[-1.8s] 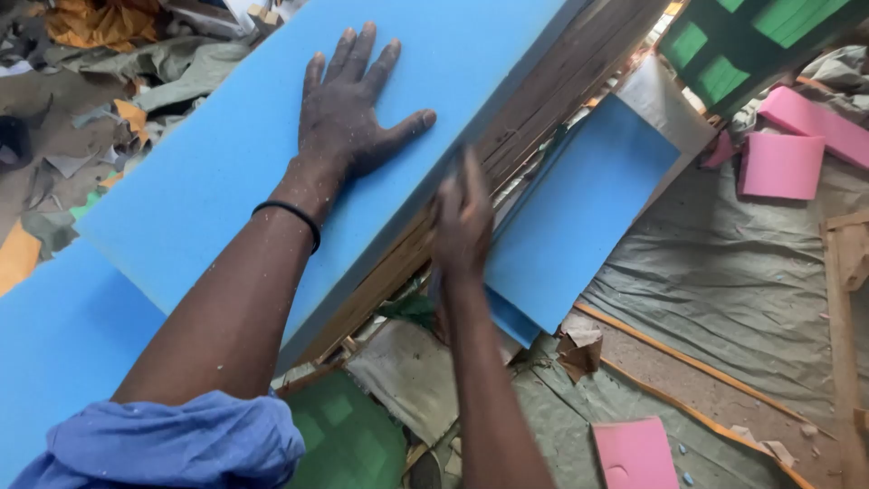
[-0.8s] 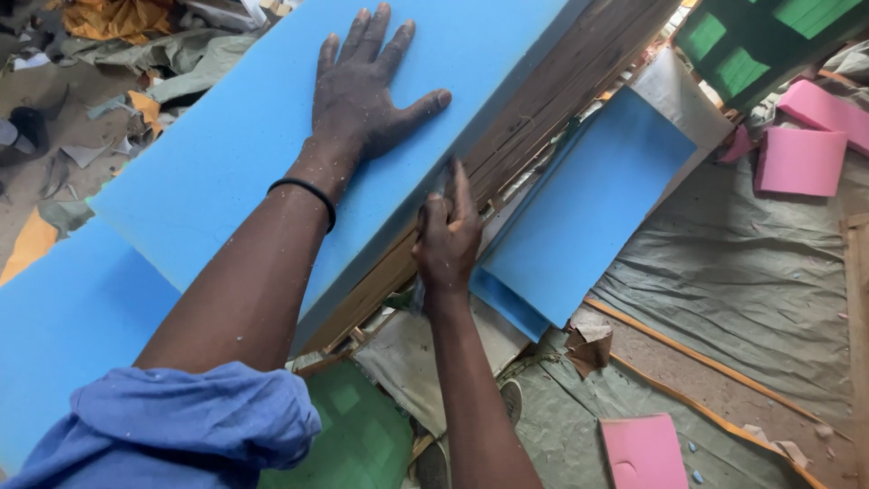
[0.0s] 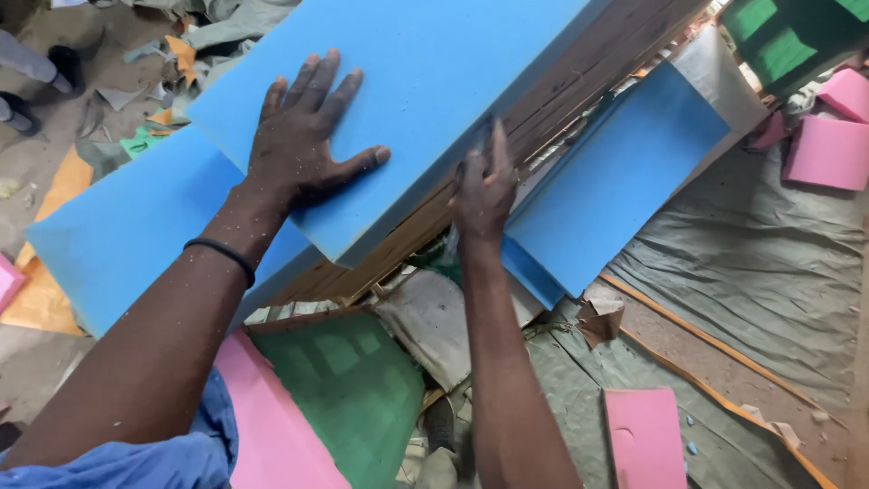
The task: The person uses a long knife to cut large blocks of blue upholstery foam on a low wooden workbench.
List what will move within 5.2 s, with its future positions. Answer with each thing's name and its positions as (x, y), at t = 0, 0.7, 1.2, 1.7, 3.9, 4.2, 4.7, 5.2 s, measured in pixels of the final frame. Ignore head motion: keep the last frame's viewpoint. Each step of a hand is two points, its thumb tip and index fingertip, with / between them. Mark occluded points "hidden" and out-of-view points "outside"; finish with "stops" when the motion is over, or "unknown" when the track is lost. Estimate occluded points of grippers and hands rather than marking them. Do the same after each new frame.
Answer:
long knife with black handle: (472, 170) (412, 235) (401, 235) (377, 257) (780, 372) (867, 364) (834, 225) (612, 187)
thick blue foam block: (414, 61) (414, 61) (414, 61) (414, 61) hidden hidden (412, 238) (337, 236)
right hand: (478, 147)/(504, 118) (411, 220)/(440, 184) (407, 209)/(440, 175) (376, 254)/(403, 217) (771, 387)/(759, 382) (838, 360)/(765, 341) (829, 206)/(693, 216) (521, 202)/(515, 230)

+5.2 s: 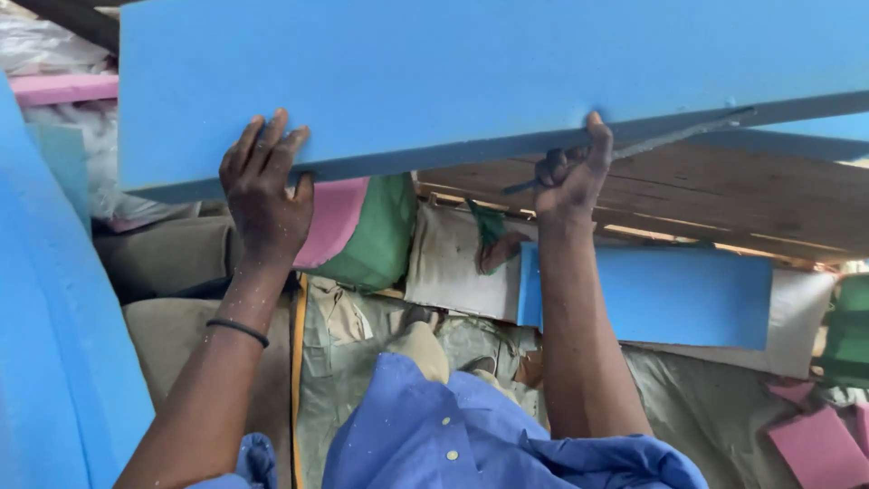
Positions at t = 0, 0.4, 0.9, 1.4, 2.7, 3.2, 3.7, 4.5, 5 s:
long knife with black handle: (635, 148) (549, 171) (572, 178) (645, 195) (817, 251) outside (696, 298) (740, 97) (788, 117)
thick blue foam block: (502, 75) (455, 90) (443, 99) (458, 119) (519, 80) (498, 106) (450, 101) (482, 109) (518, 47)
blue foam slab with ragged edge: (801, 139) (801, 139) (801, 139) (801, 139) (851, 198) (777, 296) (656, 325) stops
left hand: (306, 170)/(305, 129) (376, 161)/(344, 125) (508, 142)/(468, 59) (524, 124)/(546, 78) (539, 129)/(551, 65) (528, 161)/(560, 99) (512, 143)/(540, 98) (570, 155)/(550, 84) (587, 99)/(627, 60)
right hand: (597, 109)/(579, 137) (521, 141)/(516, 163) (566, 156)/(551, 155) (635, 187)/(603, 198) (848, 192)/(802, 210) outside (674, 289)/(666, 297) (712, 92)/(726, 90) (748, 113)/(765, 112)

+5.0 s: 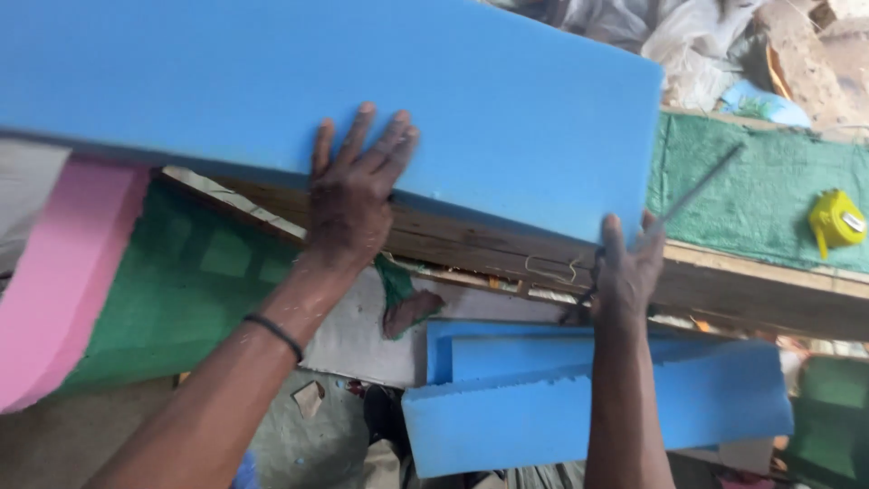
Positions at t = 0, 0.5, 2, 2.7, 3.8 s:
long knife with black handle: (665, 217) (654, 224) hidden (840, 350) outside
thick blue foam block: (306, 102) (344, 104) (538, 119) (511, 137) (511, 137)
yellow tape measure: (836, 220) (836, 220) (868, 211) outside outside
left hand: (378, 184)/(415, 135) (390, 203)/(419, 152) (811, 236)/(801, 151) (812, 239)/(795, 152) outside
right hand: (609, 208)/(641, 203) (609, 217)/(624, 221) (841, 216)/outside (843, 303)/outside outside

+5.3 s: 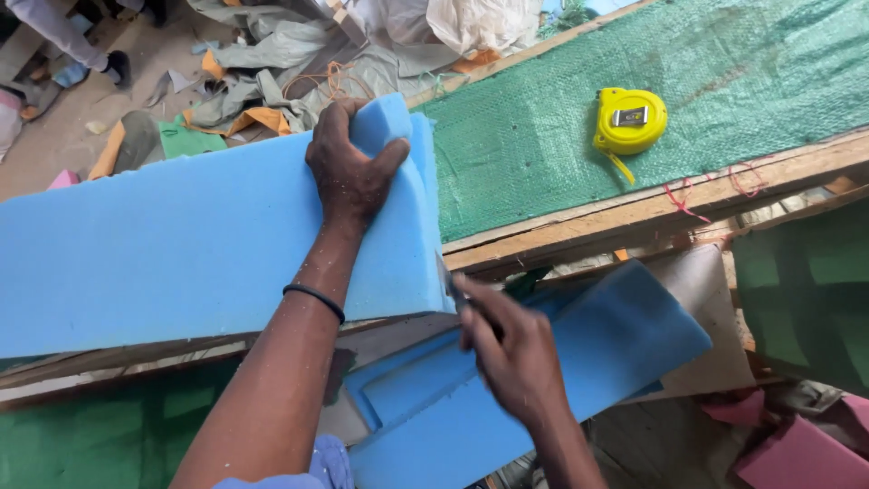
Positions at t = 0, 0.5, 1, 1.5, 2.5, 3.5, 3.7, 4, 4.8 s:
long knife with black handle: (455, 292) (442, 334) (388, 337) (369, 359) (348, 320) (332, 319) (346, 351) (348, 357) (352, 350)
thick blue foam block: (204, 251) (204, 251) (204, 251) (204, 251) (173, 253) (150, 283) (147, 287) (156, 272) (170, 263)
left hand: (401, 140)/(367, 110) (409, 228)/(374, 152) (380, 220)/(364, 155) (362, 215)/(361, 166) (306, 269)/(323, 276) (260, 241)/(280, 235) (323, 265)/(323, 206) (340, 138)/(320, 128) (323, 124)/(295, 151)
right hand: (459, 303)/(446, 269) (453, 367)/(446, 313) (386, 359)/(386, 320) (362, 400)/(374, 350) (349, 340)/(355, 293) (330, 354)/(339, 309) (341, 383)/(356, 338) (346, 382)/(362, 340) (348, 388)/(368, 343)

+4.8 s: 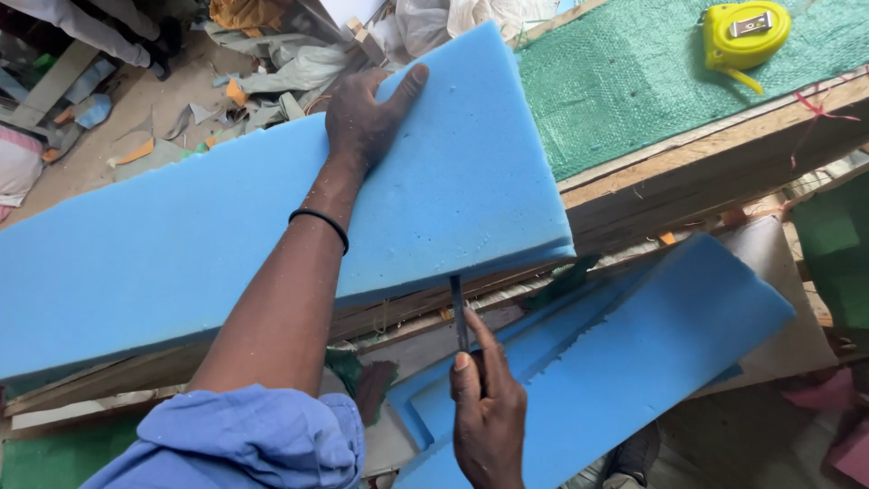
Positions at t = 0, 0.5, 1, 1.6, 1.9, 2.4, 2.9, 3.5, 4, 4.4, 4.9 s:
long knife with black handle: (459, 312) (474, 273) (480, 275) (480, 213) (459, 235) (442, 207) (437, 214) (424, 235) (443, 263) (462, 298) (469, 274)
thick blue foam block: (265, 224) (269, 236) (239, 250) (272, 245) (270, 253) (264, 244) (246, 238) (245, 243) (279, 228) (290, 225) (299, 228)
left hand: (424, 67)/(385, 108) (426, 91)/(391, 85) (492, 207)/(440, 180) (376, 201)/(359, 194) (363, 191)/(347, 192) (351, 210)/(329, 167) (326, 209)/(325, 173) (300, 202)/(318, 173) (382, 169)/(414, 163) (410, 88)/(367, 116) (362, 67)/(338, 112)
right hand: (464, 350)/(472, 306) (476, 292)/(481, 256) (486, 291)/(477, 259) (486, 286)/(489, 239) (466, 277)/(456, 230) (449, 245)/(449, 200) (443, 254)/(439, 211) (432, 277)/(427, 230) (448, 288)/(438, 255) (460, 315)/(457, 279) (457, 276)/(451, 290)

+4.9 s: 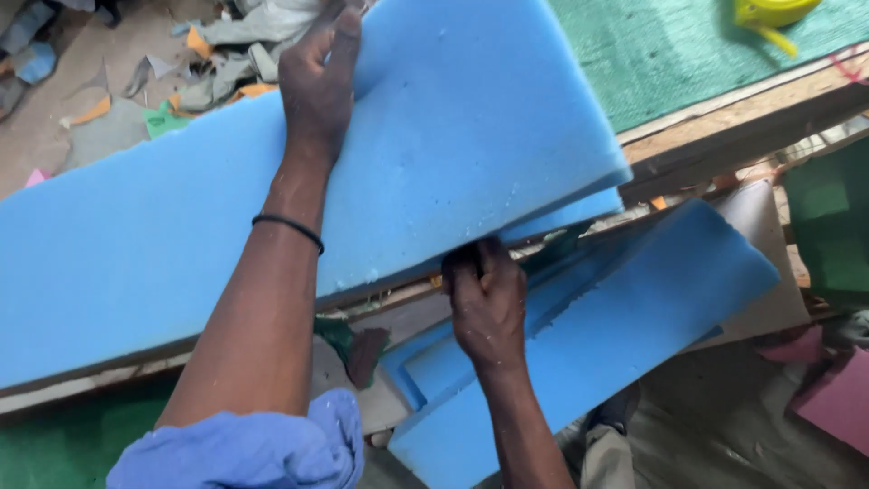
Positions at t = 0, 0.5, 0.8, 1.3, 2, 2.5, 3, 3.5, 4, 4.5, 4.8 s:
long knife with black handle: (475, 258) (440, 287) (432, 266) (439, 297) (450, 347) (521, 454) hidden hidden outside outside outside
thick blue foam block: (285, 211) (289, 202) (279, 207) (275, 236) (187, 284) (285, 321) outside outside outside outside outside
left hand: (348, 19)/(322, 74) (388, 50)/(335, 62) (417, 82)/(346, 40) (496, 223)/(428, 136) (453, 282)/(408, 204) (318, 383)/(277, 334) outside outside outside outside outside
right hand: (462, 261)/(456, 275) (448, 312)/(447, 268) (431, 285)/(437, 247) (447, 309)/(442, 297) (460, 400)/(465, 333) outside/(539, 430) unknown

